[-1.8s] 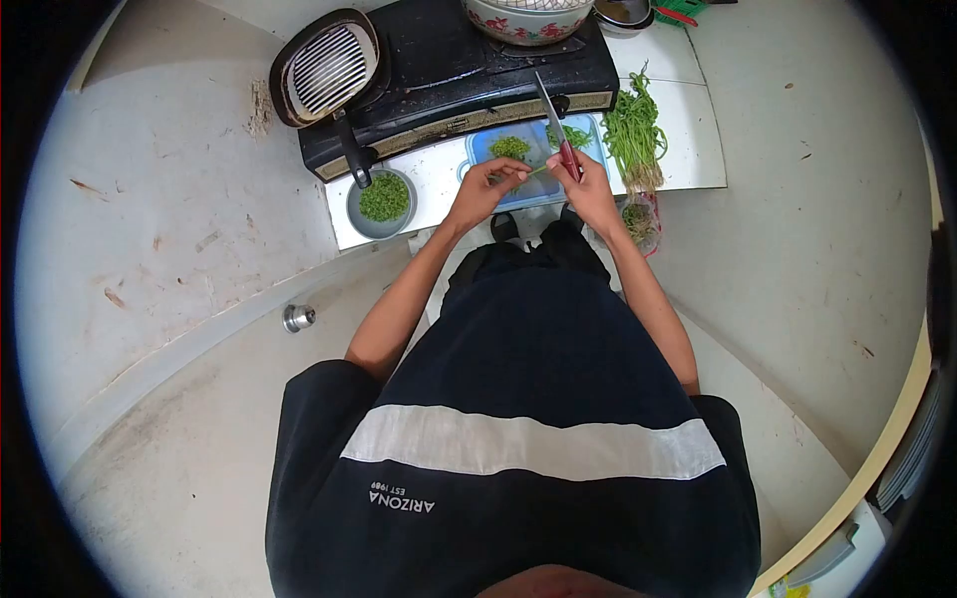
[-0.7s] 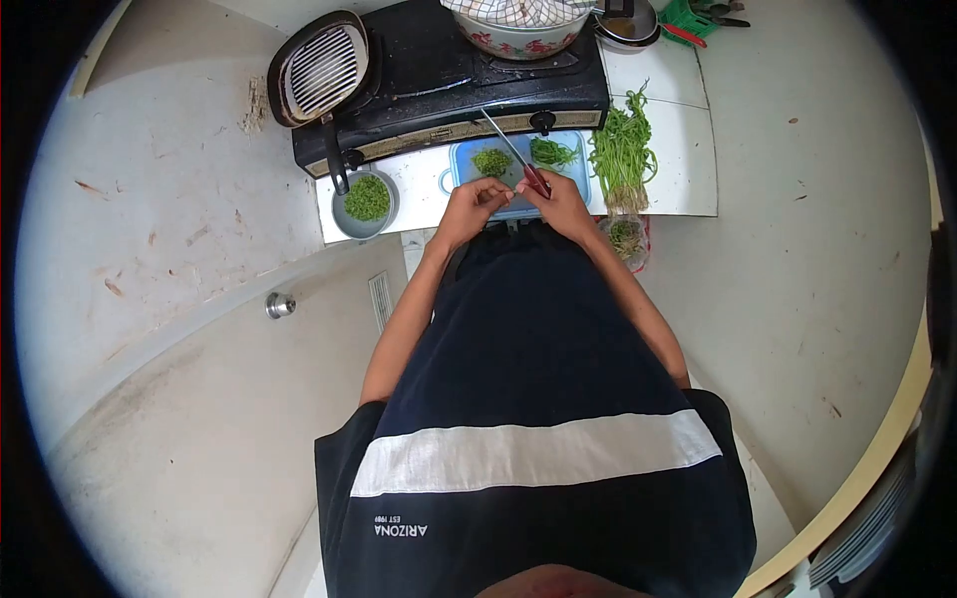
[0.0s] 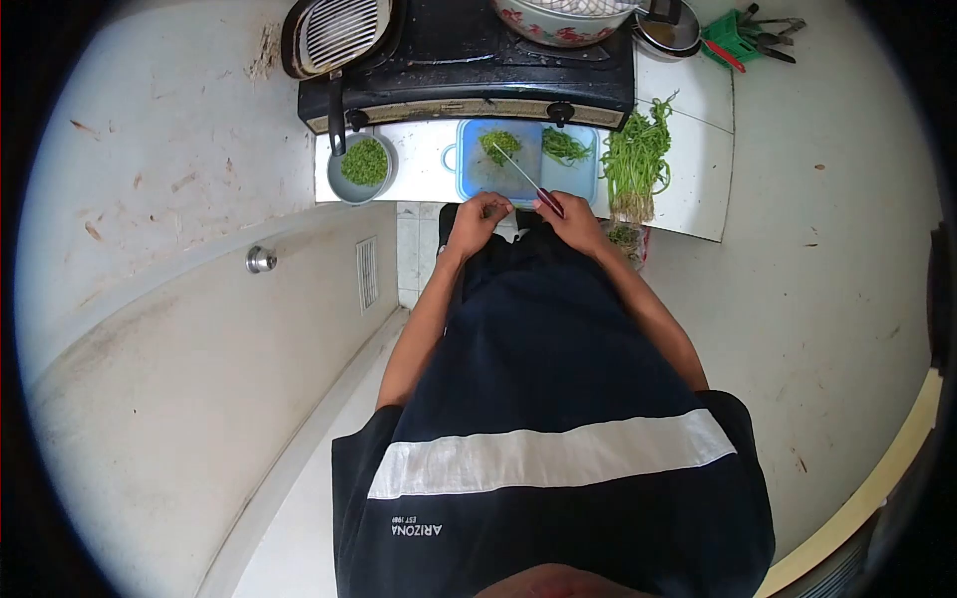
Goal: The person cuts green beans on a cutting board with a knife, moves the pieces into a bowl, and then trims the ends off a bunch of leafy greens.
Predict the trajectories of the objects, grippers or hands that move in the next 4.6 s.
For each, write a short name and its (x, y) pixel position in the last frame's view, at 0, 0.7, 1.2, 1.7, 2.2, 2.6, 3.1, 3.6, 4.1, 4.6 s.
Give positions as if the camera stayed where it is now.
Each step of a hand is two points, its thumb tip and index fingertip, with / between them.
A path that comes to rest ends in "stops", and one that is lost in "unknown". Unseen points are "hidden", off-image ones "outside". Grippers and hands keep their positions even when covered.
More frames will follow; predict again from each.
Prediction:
red-handled kitchen knife: (531, 181) (499, 199) (500, 181) (523, 187) (517, 185) (518, 185) (512, 183) (507, 181) (504, 179) (512, 185)
thin green vegetable stalk: (516, 208) (430, 197) (442, 177) (482, 175) stops
left hand: (509, 212)/(508, 209) (433, 193)/(434, 190) (446, 176)/(448, 171) (483, 175)/(482, 169) (483, 181)/(485, 176) (479, 195)/(487, 178) stops
right hand: (535, 207)/(547, 211) (510, 214)/(524, 213) (509, 198)/(524, 201) (532, 201)/(546, 205) (528, 201)/(543, 203) (529, 200)/(545, 204) (523, 198)/(538, 200) (517, 197)/(534, 198) (514, 195)/(531, 198) (520, 199)/(537, 204)

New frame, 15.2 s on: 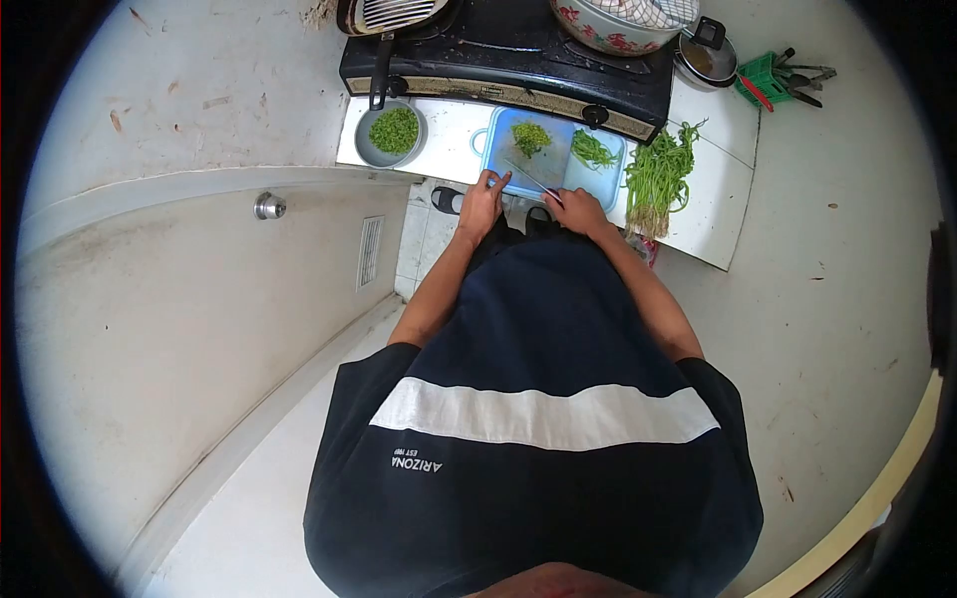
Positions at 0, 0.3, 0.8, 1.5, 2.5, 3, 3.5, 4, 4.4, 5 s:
left hand: (497, 194)/(510, 175) (499, 191)/(509, 175) (499, 193)/(509, 178) (501, 194)/(509, 179) (502, 183)/(506, 172) (509, 175)/(515, 169) stops

